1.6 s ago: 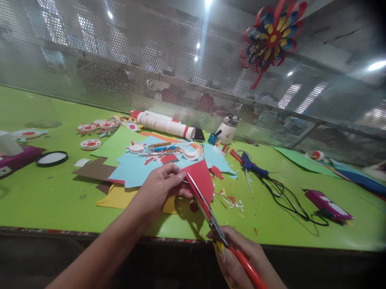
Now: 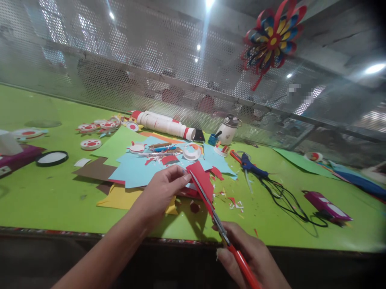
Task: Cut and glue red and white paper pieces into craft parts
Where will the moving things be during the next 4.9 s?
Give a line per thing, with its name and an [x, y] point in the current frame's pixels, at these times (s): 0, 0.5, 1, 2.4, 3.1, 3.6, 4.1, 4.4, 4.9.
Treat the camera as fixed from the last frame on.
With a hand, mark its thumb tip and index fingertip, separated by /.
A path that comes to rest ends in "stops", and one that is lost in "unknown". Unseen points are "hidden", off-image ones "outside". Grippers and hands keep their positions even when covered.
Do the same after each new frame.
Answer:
scissors with red and yellow handles: [224, 236] [224, 234] [224, 233] [225, 171] [216, 154] [215, 159] [224, 152] [240, 148] [235, 154]
red paper sheet: [202, 180] [203, 184] [202, 183] [189, 195] stops
narrow red paper strip: hidden hidden hidden [176, 164] hidden hidden [205, 156] [209, 141] [203, 147]
left hand: [196, 175]/[190, 181] [195, 181]/[190, 185] [193, 181]/[191, 185] [174, 149]/[170, 151] [198, 172]/[199, 175] [199, 171]/[201, 177] [201, 154]/[203, 149] [202, 150]/[199, 155] [213, 153]/[211, 158]
right hand: [216, 249]/[212, 238] [221, 254]/[212, 242] [220, 251]/[209, 238] [213, 173]/[216, 174] [210, 155]/[211, 164] [207, 168]/[207, 163] [214, 159]/[215, 150] [226, 150]/[229, 141] [219, 157]/[224, 145]

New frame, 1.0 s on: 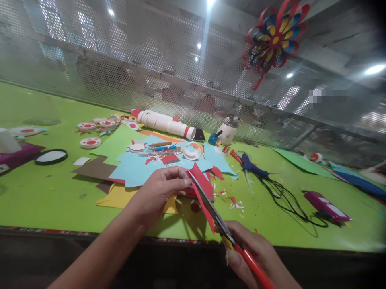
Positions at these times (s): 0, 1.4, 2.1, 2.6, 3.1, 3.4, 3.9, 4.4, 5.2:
scissors with red and yellow handles: [226, 233] [227, 171] [218, 154] [216, 159] [226, 151] [242, 148] [237, 154] [234, 154] [217, 173]
red paper sheet: [203, 182] [189, 195] stops
narrow red paper strip: hidden [177, 164] hidden hidden [206, 156] [210, 140] [204, 146] [200, 145] [172, 115]
left hand: [195, 181]/[192, 185] [175, 149]/[171, 150] [199, 171]/[200, 174] [200, 171]/[202, 176] [202, 153]/[204, 149] [204, 149]/[200, 154] [215, 153]/[212, 158] [210, 147]/[208, 153] [184, 118]/[183, 123]
right hand: [222, 252]/[210, 238] [214, 172]/[217, 174] [211, 155]/[212, 164] [209, 168]/[209, 163] [216, 159]/[216, 150] [227, 150]/[230, 140] [221, 157]/[226, 144] [219, 158]/[223, 146] [216, 179]/[208, 176]

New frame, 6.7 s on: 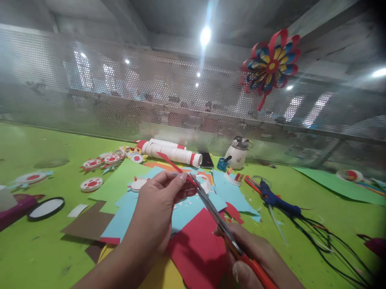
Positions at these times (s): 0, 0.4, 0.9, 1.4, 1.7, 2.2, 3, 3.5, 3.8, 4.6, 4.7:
scissors with red and yellow handles: [231, 239] [230, 240] [230, 241] [230, 241] [231, 241] [230, 241] [233, 244] [235, 239] [230, 226] [211, 234] [210, 236]
narrow red paper strip: [176, 167] [176, 168] [176, 169] [176, 169] [176, 169] [176, 169] [176, 170] [177, 171] [177, 172] [181, 176] [183, 176]
left hand: [191, 172]/[190, 178] [190, 172]/[190, 179] [191, 173]/[190, 180] [191, 172]/[191, 179] [192, 172]/[191, 179] [191, 172]/[191, 179] [191, 173]/[192, 180] [188, 174]/[189, 179] [188, 173]/[188, 181] [192, 179]/[187, 185] [195, 181]/[190, 188]

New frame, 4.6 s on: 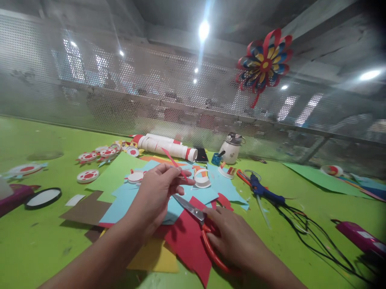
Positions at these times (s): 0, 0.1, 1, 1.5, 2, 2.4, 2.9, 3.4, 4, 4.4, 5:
scissors with red and yellow handles: [203, 219] [202, 221] [224, 242] stops
narrow red paper strip: [176, 165] [178, 166] [218, 206] [219, 211] [220, 212] [221, 212] [221, 213] [222, 214] [222, 214] [222, 214] [216, 213]
left hand: [186, 168]/[181, 174] [189, 170]/[184, 177] [222, 215]/[213, 217] [220, 221]/[214, 220] [222, 222]/[216, 221] [221, 223]/[216, 222] [219, 223]/[217, 223] [219, 224]/[218, 223] [218, 224]/[219, 224] [219, 225]/[218, 224] [222, 209]/[214, 208]
right hand: [212, 230]/[205, 222] [213, 233]/[206, 223] [225, 198]/[217, 200] [226, 203]/[220, 204] [226, 204]/[217, 199] [226, 207]/[216, 200] [227, 209]/[215, 202] [227, 211]/[216, 206] [228, 214]/[216, 207] [226, 213]/[216, 209] [216, 214]/[217, 221]

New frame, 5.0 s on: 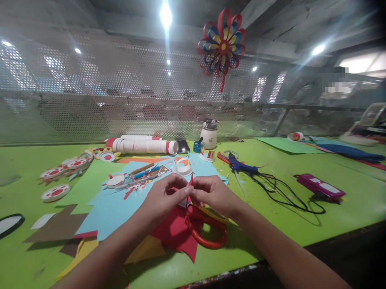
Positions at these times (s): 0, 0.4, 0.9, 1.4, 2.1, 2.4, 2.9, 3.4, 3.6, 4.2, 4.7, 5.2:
narrow red paper strip: [189, 193] [186, 195] [186, 195] [182, 200] [179, 195] [182, 200] [179, 195] [175, 193] [175, 194] [170, 191] [170, 194] [176, 196]
left hand: [193, 188]/[188, 190] [192, 188]/[188, 188] [190, 187]/[187, 189] [185, 178]/[179, 186] [182, 176]/[176, 183] [186, 181]/[181, 181] [183, 180]/[177, 172] [179, 175]/[171, 167] [178, 174]/[170, 167] [173, 171]/[165, 165] [172, 173]/[167, 167] [182, 186]/[185, 184]
right hand: [190, 194]/[191, 200] [192, 198]/[190, 204] [190, 199]/[190, 205] [184, 205]/[185, 207] [180, 196]/[181, 201] [177, 193]/[182, 204] [174, 206]/[182, 208] [174, 217]/[185, 220] [176, 221]/[184, 221] [182, 206]/[188, 216] [185, 199]/[182, 202] [189, 179]/[190, 192]

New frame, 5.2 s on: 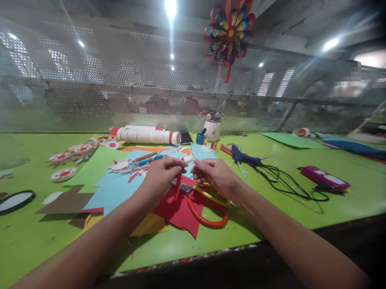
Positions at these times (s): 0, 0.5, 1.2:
narrow red paper strip: [179, 178] [187, 181] [187, 166]

